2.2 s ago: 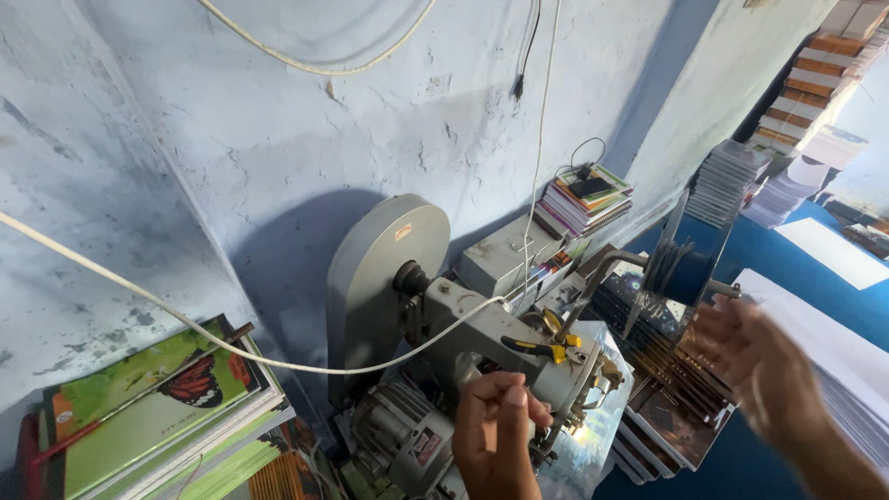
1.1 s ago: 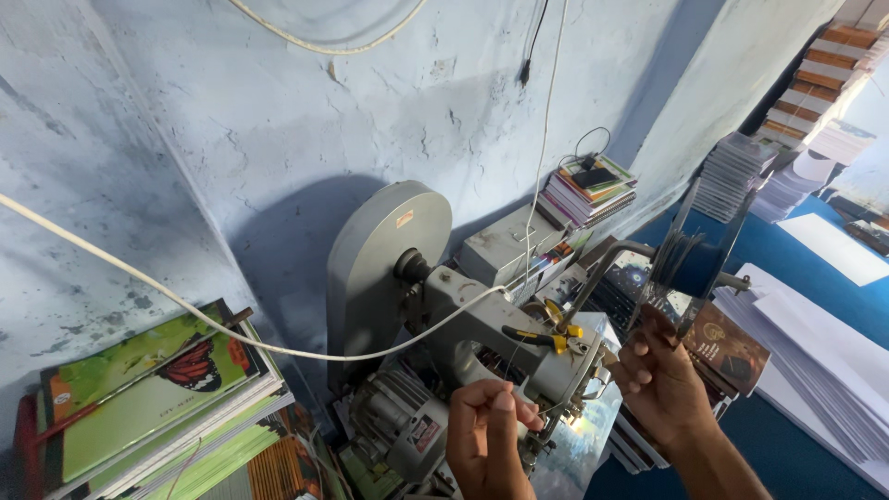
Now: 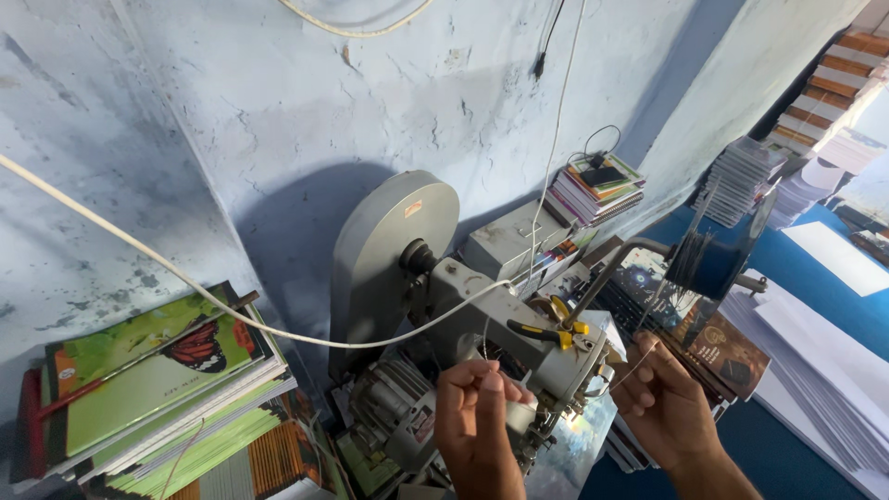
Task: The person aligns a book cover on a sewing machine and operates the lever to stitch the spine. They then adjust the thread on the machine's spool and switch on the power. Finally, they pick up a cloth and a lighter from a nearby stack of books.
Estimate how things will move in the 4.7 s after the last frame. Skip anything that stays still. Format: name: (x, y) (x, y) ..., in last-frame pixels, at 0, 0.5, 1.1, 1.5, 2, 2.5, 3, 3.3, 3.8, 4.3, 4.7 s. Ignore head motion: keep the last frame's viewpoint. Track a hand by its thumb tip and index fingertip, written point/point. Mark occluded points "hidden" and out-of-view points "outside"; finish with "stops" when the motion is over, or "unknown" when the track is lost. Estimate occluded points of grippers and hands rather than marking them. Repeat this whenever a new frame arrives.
thin metal wire end: (486, 337) (493, 341) (531, 350) (557, 328) (590, 322) (623, 286) (665, 242) (707, 239) hidden hidden hidden
left hand: (490, 373)/(497, 366) (490, 383)/(499, 376) (540, 386)/(529, 366) (556, 354)/(544, 335) (586, 348)/(579, 336) (654, 324)/(633, 290) (648, 283)/(657, 266) (650, 281)/(657, 252) (621, 262)/(628, 244) (692, 273)/(690, 251) (676, 238)/(681, 212)
right hand: (657, 341)/(644, 353) (670, 329)/(664, 334) (667, 322)/(674, 325) (671, 321)/(676, 329) (682, 318)/(670, 310) (705, 323)/(695, 320) (700, 320)/(694, 313) (696, 319)/(686, 317) (704, 308)/(685, 294) (703, 306)/(673, 287) (733, 292)/(728, 284)

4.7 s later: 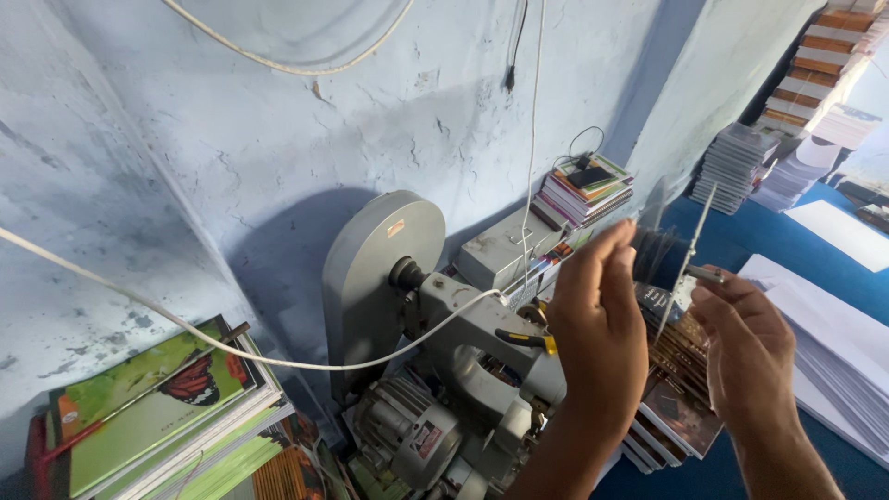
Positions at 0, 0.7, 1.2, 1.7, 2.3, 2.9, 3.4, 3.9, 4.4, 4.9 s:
wire spool with white discs: (661, 260) (672, 245) (678, 232) (675, 234) (687, 236) (684, 240) (688, 240) (686, 248) (710, 232) (700, 239)
left hand: (621, 251)/(625, 224) (669, 232)/(680, 206) (709, 249)/(680, 185) (696, 247)/(651, 186) (703, 242)/(673, 185) (699, 239)/(673, 188) (708, 238)/(696, 183) (705, 240)/(692, 192) (723, 229)/(723, 187) (675, 260)/(667, 218)
right hand: (702, 293)/(697, 284) (710, 280)/(692, 274) (705, 286)/(699, 277) (693, 287)/(696, 278) (696, 292)/(701, 277) (689, 285)/(692, 277) (688, 284)/(687, 273) (678, 299)/(674, 283) (717, 306)/(701, 282) (697, 211)/(687, 218)

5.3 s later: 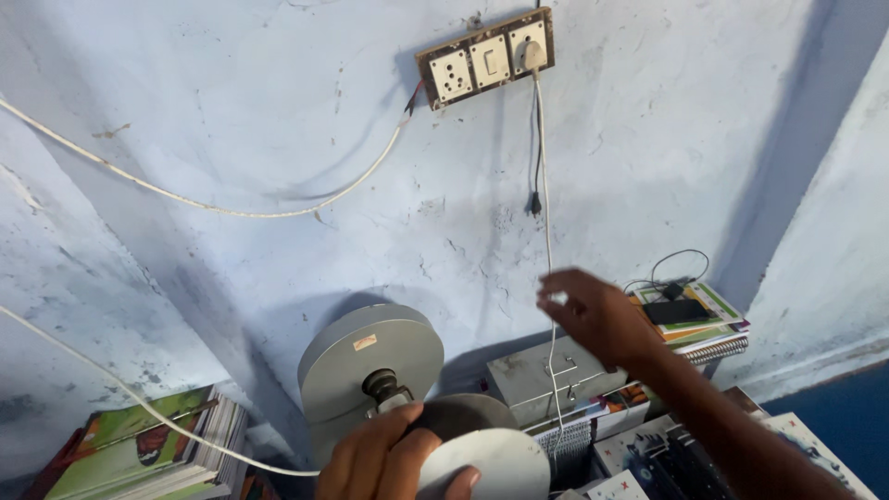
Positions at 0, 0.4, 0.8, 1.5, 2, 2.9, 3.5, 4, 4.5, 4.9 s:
wire spool with white discs: (479, 458) (477, 445) (459, 442) (468, 446) (474, 449) (487, 457) (482, 451) (495, 430) (507, 436) (513, 440)
left hand: (466, 466)/(426, 440) (444, 454)/(420, 449) (439, 455)/(423, 445) unknown
right hand: (547, 306)/(545, 292) (522, 199)/(523, 183) (504, 141)/(508, 121) (494, 115)/(504, 105) (496, 120)/(507, 109) (501, 252)/(500, 244) (482, 395)/(455, 373) (470, 399)/(451, 376) stops

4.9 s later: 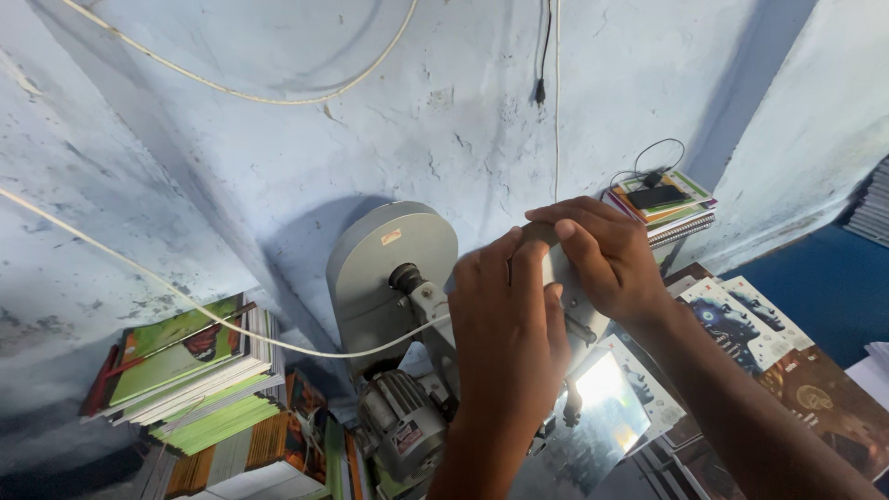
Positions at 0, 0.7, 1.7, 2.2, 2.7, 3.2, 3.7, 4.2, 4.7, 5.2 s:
wire spool with white discs: (563, 294) (546, 289) (494, 241) (494, 241) hidden hidden hidden hidden hidden hidden
left hand: (554, 292)/(542, 240) (558, 288)/(550, 238) (575, 485)/(540, 428) outside outside unknown
right hand: (567, 222)/(536, 218) (569, 222)/(542, 217) (560, 450)/(522, 390) outside outside unknown

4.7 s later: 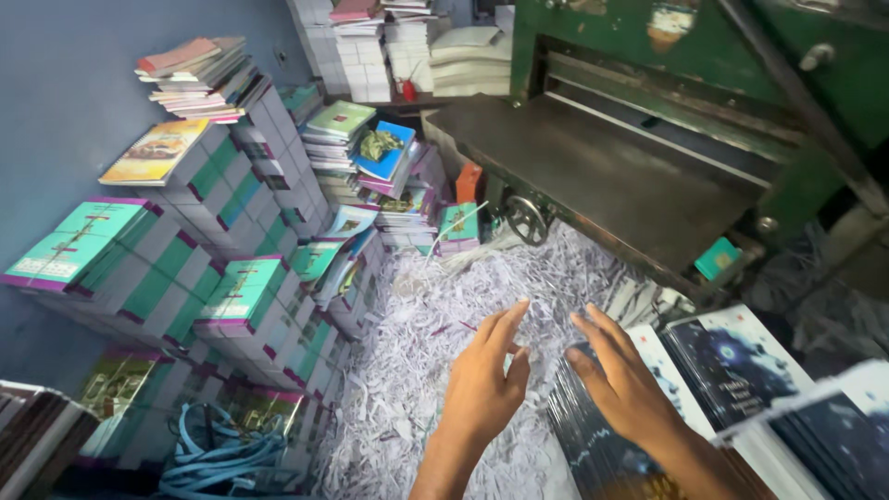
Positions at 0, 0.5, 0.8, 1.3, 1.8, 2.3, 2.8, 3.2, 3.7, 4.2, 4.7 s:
left hand: (526, 357)/(524, 303) (462, 233)/(457, 191) (449, 214)/(442, 177) (429, 178)/(424, 147) (394, 140)/(388, 111) (378, 132)/(380, 131) (376, 141)/(372, 138) (386, 136)/(383, 133) (384, 119)/(383, 100) (395, 145)/(386, 126) (392, 145)/(383, 129)
right hand: (574, 357)/(576, 319) (506, 232)/(510, 208) (484, 201)/(488, 183) (453, 170)/(458, 158) (421, 137)/(426, 128) (401, 133)/(402, 134) (391, 149)/(391, 149) (396, 148)/(394, 147) (397, 130)/(393, 125) (402, 140)/(402, 130) (397, 150)/(399, 135)

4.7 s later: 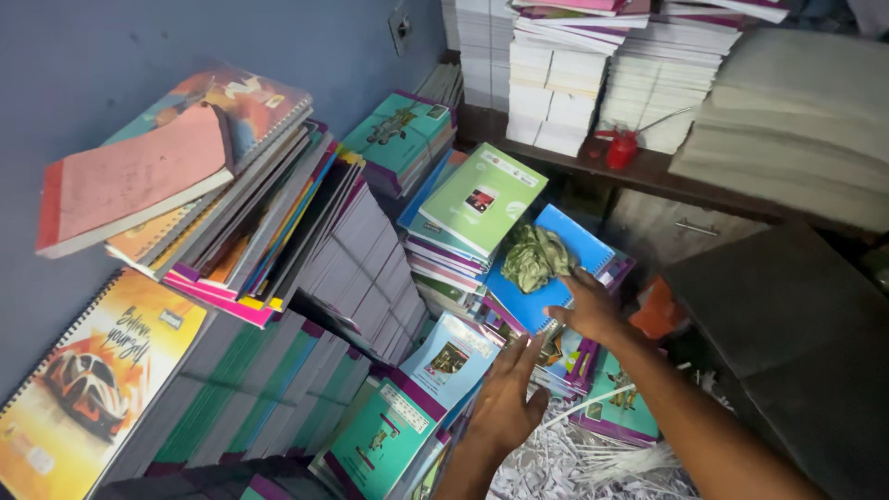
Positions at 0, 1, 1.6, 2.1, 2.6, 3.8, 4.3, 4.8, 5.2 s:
crumpled green cloth: (536, 257) (526, 239) (541, 285) (525, 281) (542, 361) (439, 216) (441, 169) (452, 156) (456, 174)
left hand: (543, 398)/(534, 336) (501, 391)/(485, 343) (516, 396)/(488, 351) (517, 368)/(475, 332) (432, 322)/(469, 326) (452, 262)/(456, 239) (460, 247)/(468, 228) (455, 249)/(460, 226) (459, 258)/(465, 234)
right hand: (547, 313)/(563, 274) (538, 267)/(550, 242) (547, 264)/(544, 230) (559, 266)/(532, 220) (592, 273)/(525, 231) (532, 211)/(516, 222) (542, 196)/(536, 200) (556, 188)/(552, 191) (564, 183)/(547, 186)

